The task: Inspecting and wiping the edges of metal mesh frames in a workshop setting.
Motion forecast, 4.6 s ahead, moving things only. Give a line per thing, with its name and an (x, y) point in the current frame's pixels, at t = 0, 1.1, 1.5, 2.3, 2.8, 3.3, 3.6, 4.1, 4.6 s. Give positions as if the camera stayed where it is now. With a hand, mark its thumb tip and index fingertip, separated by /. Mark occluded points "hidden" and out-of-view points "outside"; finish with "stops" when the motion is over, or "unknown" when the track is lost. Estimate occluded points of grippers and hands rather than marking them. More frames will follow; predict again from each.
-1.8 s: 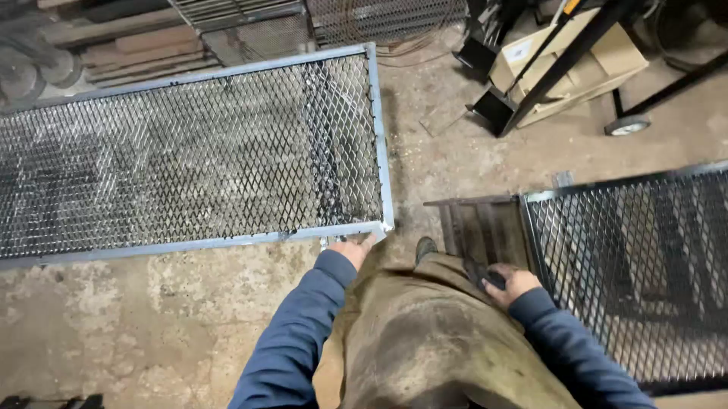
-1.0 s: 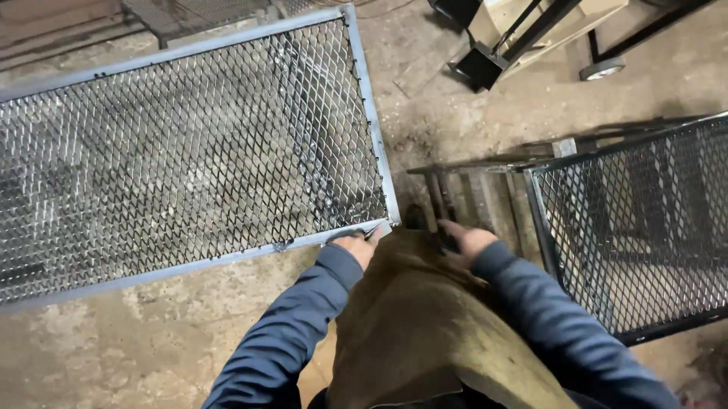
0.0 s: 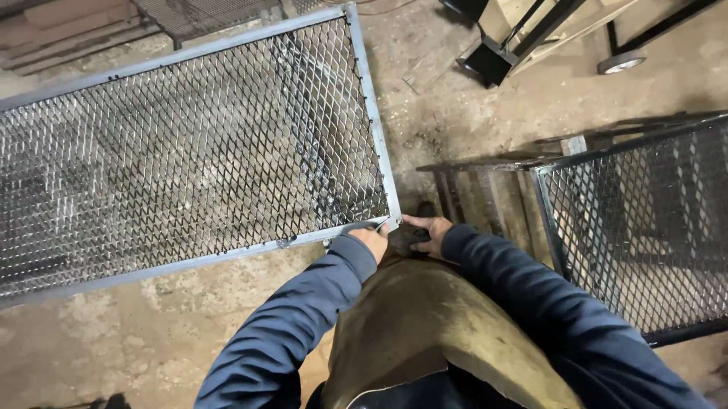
metal putty knife: (383, 226) (399, 225) (385, 215) (384, 207) (382, 192) (380, 181) (377, 172) (376, 169) (375, 151)
dark gray rag: (415, 236) (427, 240) (439, 233) (419, 236) (417, 237) stops
left hand: (387, 232)/(378, 234) (396, 242)/(401, 218) (386, 236)/(380, 209) (387, 221)/(381, 206) (387, 205)/(377, 191) (385, 197)/(374, 181) (380, 186)/(368, 170) (380, 178)/(370, 166) (376, 171)/(368, 148)
right hand: (413, 248)/(400, 216) (434, 249)/(424, 215) (446, 242)/(437, 215) (422, 244)/(399, 207) stops

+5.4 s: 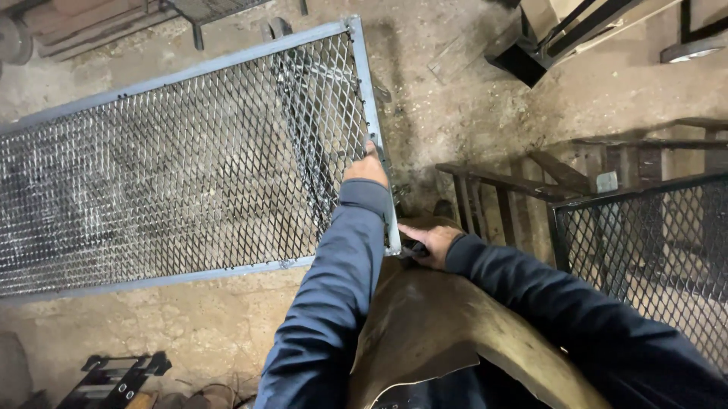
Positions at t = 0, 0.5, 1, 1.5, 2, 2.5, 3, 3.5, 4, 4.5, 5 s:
metal putty knife: (371, 145) (365, 136) (361, 119) (359, 109) (357, 97) (354, 81) (350, 61) (349, 41) (392, 74) (426, 161) (427, 179)
dark gray rag: (413, 248) (414, 249) (413, 252) (414, 251) (414, 251) (414, 253) (414, 253) (414, 252) (457, 222) (450, 156) (484, 142)
left hand: (372, 163)/(366, 143) (370, 141)/(367, 150) (364, 134)/(356, 113) (362, 122)/(358, 110) (361, 100)/(361, 120) (357, 99)/(351, 78) (352, 67)/(349, 72) (353, 63)/(344, 41) (385, 88)/(384, 91) (429, 169)/(422, 162) (424, 198)/(418, 183)
right hand: (417, 262)/(396, 222) (418, 262)/(396, 224) (416, 260)/(399, 226) (420, 263)/(400, 228) (416, 262)/(400, 229) (419, 263)/(404, 234) (415, 263)/(400, 234) (418, 263)/(406, 230) (460, 237)/(470, 212) (461, 177)/(457, 154) (491, 153)/(485, 128)

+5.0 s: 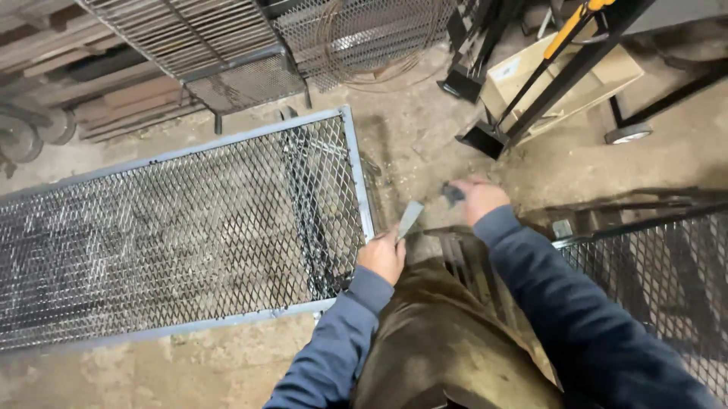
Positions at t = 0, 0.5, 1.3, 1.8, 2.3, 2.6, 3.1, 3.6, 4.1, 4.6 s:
metal putty knife: (406, 223) (425, 264) (361, 341) (301, 342) (334, 340) (336, 315) (345, 302) (362, 293) (366, 293) (369, 292)
dark gray rag: (453, 193) (447, 251) (444, 289) (420, 352) (410, 335) (433, 336) (442, 349) (445, 345) (439, 342) (436, 336)
left hand: (404, 239)/(398, 227) (418, 279)/(418, 263) (357, 363)/(352, 345) (298, 357)/(296, 338) (333, 356)/(331, 340) (322, 328)/(343, 303) (331, 314)/(348, 295) (346, 304)/(363, 285) (356, 303)/(366, 286) (366, 303)/(367, 291)
right hand: (459, 202)/(452, 182) (446, 255)/(446, 235) (435, 292)/(452, 275) (417, 354)/(425, 339) (409, 336)/(413, 322) (435, 343)/(438, 327) (443, 357)/(452, 344) (447, 353)/(457, 342) (440, 349)/(448, 337) (439, 343)/(444, 328)

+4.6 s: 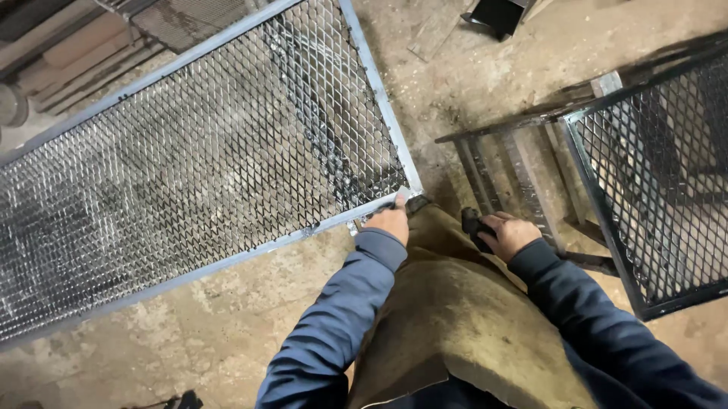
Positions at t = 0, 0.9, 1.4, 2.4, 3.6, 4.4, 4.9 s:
metal putty knife: (399, 199) (374, 211) (276, 265) (249, 250) (270, 234) (277, 231) (282, 230)
dark gray rag: (477, 228) (478, 210) (414, 239) (340, 304) (347, 303) stops
left hand: (398, 209)/(395, 198) (378, 225)/(369, 202) (276, 280)/(271, 258) (238, 259)/(256, 241) (256, 244)/(277, 227) (265, 240)/(284, 222) (270, 242)/(286, 221)
right hand: (481, 234)/(483, 219) (482, 215)/(485, 203) (414, 247)/(416, 227) (339, 312)/(347, 302) (344, 313)/(353, 302) (347, 310)/(357, 299) (348, 310)/(359, 301)

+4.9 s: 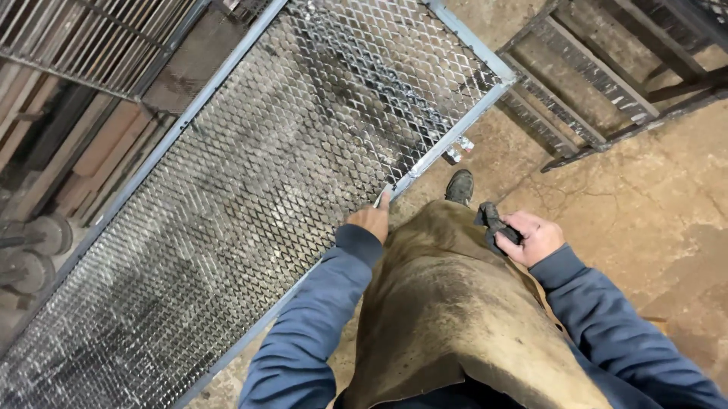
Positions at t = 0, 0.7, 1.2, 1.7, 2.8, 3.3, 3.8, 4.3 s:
metal putty knife: (382, 197) (392, 185) (399, 178) (407, 170) (389, 247) (338, 310) (288, 370) (212, 375)
dark gray rag: (495, 226) (507, 226) (509, 221) (510, 213) (461, 183) (437, 209) (494, 264) (411, 335)
left hand: (376, 212)/(381, 187) (383, 198)/(391, 177) (389, 193)/(397, 172) (399, 183)/(406, 162) (382, 265)/(391, 238) (342, 330)/(335, 308) (299, 388)/(284, 371) (206, 390)/(212, 367)
right hand: (498, 235)/(504, 221) (509, 236)/(516, 221) (512, 232)/(517, 217) (511, 223)/(516, 208) (463, 192)/(466, 177) (442, 218)/(441, 203) (489, 271)/(494, 249) (406, 341)/(415, 327)

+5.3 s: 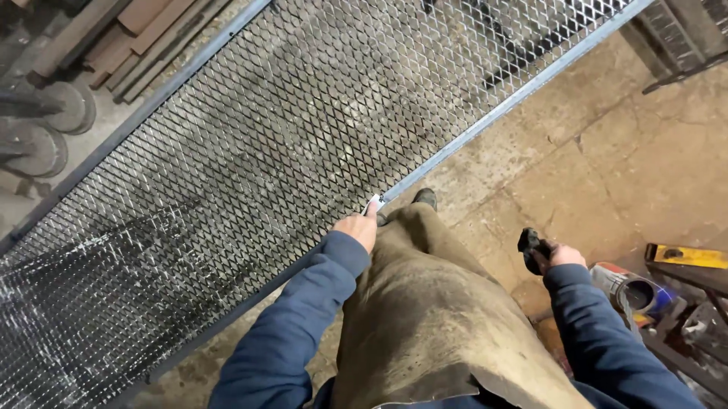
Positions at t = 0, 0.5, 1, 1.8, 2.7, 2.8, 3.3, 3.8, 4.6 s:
metal putty knife: (372, 206) (395, 198) (375, 252) (253, 297) (274, 296) (290, 308) (168, 392) (132, 385) (140, 377)
dark gray rag: (533, 250) (539, 234) (519, 235) (420, 331) (431, 320) (431, 318) (377, 331) (340, 390) (333, 382)
left hand: (363, 221)/(370, 199) (381, 220)/(393, 191) (374, 272)/(375, 249) (241, 312)/(254, 289) (264, 312)/(275, 291) (287, 324)/(291, 310) (170, 405)/(166, 390) (118, 401)/(135, 377) (129, 390)/(139, 365)
right hand: (532, 253)/(540, 243) (535, 237)/(543, 227) (514, 240)/(522, 227) (414, 332)/(426, 324) (428, 322)/(438, 312) (426, 324)/(436, 316) (372, 335)/(385, 321) (333, 394)/(349, 383) (327, 387)/(342, 377)

